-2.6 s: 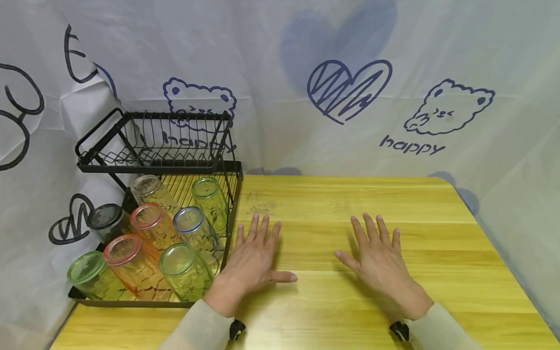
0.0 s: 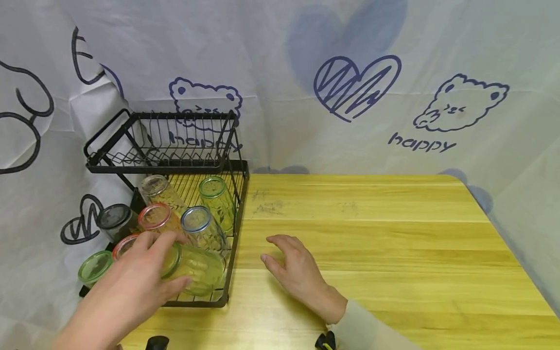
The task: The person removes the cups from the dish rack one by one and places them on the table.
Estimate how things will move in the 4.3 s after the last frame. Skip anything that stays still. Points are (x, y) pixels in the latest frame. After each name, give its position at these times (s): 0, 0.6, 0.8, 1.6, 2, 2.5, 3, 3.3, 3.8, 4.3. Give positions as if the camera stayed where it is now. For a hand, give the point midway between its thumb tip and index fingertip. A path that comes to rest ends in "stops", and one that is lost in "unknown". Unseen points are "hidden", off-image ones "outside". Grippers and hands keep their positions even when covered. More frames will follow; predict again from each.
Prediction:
wide green translucent cup: (194, 267) (213, 250) (224, 245) (261, 238) (281, 228) (301, 223) (312, 222) (318, 225) (323, 221) (323, 216)
left hand: (194, 255) (208, 241) (217, 238) (250, 227) (267, 222) (285, 221) (297, 227) (302, 230) (308, 227) (309, 223)
right hand: (263, 243) (257, 236) (256, 240) (278, 230) (301, 218) (321, 207) (333, 207) (333, 210) (334, 207) (328, 203)

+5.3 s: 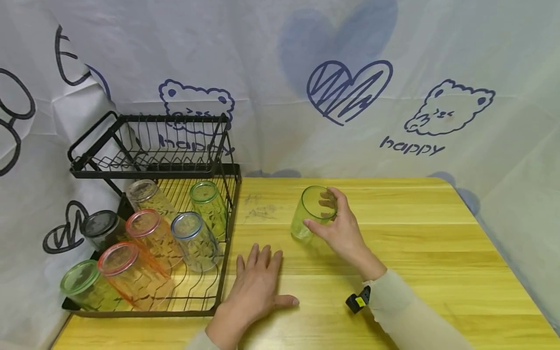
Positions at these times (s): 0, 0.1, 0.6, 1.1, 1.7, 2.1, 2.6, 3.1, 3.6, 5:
wide green translucent cup: (312, 213) (312, 212) (313, 207) (311, 200) (305, 195) (304, 195) (302, 194) stops
left hand: (286, 269) (282, 272) (249, 273) (246, 272) stops
right hand: (313, 202) (312, 201) (313, 198) (309, 189) (304, 183) (304, 187) (300, 194) (298, 191) (298, 190) (297, 187)

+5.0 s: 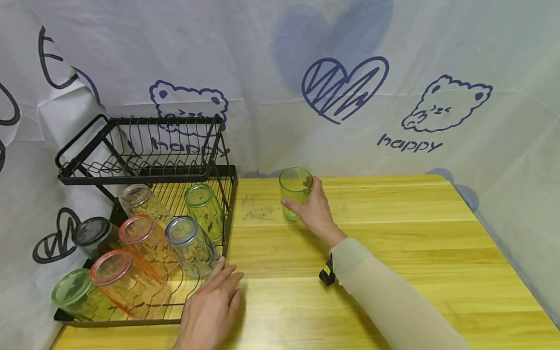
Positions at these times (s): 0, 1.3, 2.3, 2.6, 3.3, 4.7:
left hand: (242, 275) (240, 275) (238, 276) (234, 275) (205, 231) (198, 241)

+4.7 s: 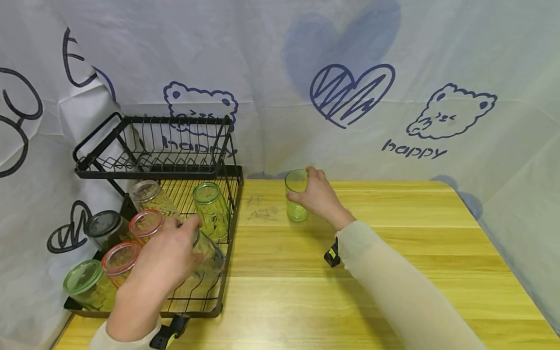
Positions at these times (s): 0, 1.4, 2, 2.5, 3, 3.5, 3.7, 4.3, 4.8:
blue-tinted clear cup: (201, 253) (226, 238) (264, 235) (293, 233) (304, 236) (309, 237) (312, 236) (320, 233) (326, 228)
left hand: (205, 237) (216, 230) (245, 235) (271, 236) (285, 240) (292, 243) (297, 242) (306, 239) (292, 235)
right hand: (294, 180) (299, 174) (312, 181) (314, 200) (317, 211) (317, 212) (317, 212) (316, 214) (320, 210)

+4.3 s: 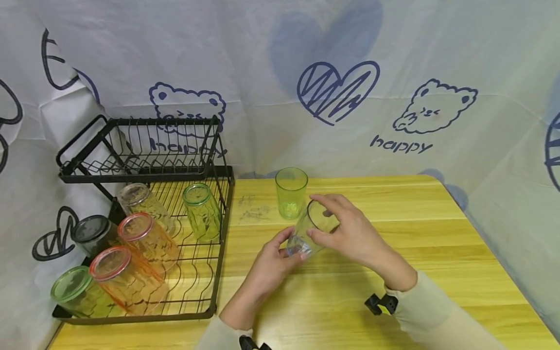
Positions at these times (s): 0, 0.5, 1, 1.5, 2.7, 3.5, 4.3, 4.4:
blue-tinted clear cup: (311, 229) (316, 224) (328, 212) (337, 196) (328, 194) stops
left hand: (298, 236) (284, 233) (241, 238) (222, 249) stops
right hand: (306, 211) (310, 207) (322, 196) (329, 181) (315, 181) stops

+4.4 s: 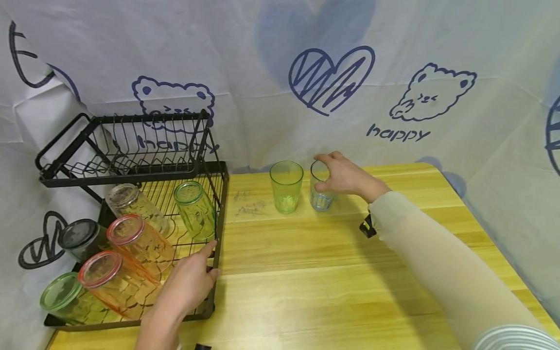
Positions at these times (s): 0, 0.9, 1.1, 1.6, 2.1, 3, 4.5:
slim green translucent cup: (195, 209) (195, 209) (195, 209) (195, 209) (195, 209) (198, 206) (208, 223)
left hand: (220, 249) (220, 249) (220, 249) (219, 249) (211, 240) (202, 190) (197, 215)
right hand: (312, 172) (312, 172) (312, 171) (313, 168) (310, 170) (307, 177) (291, 190)

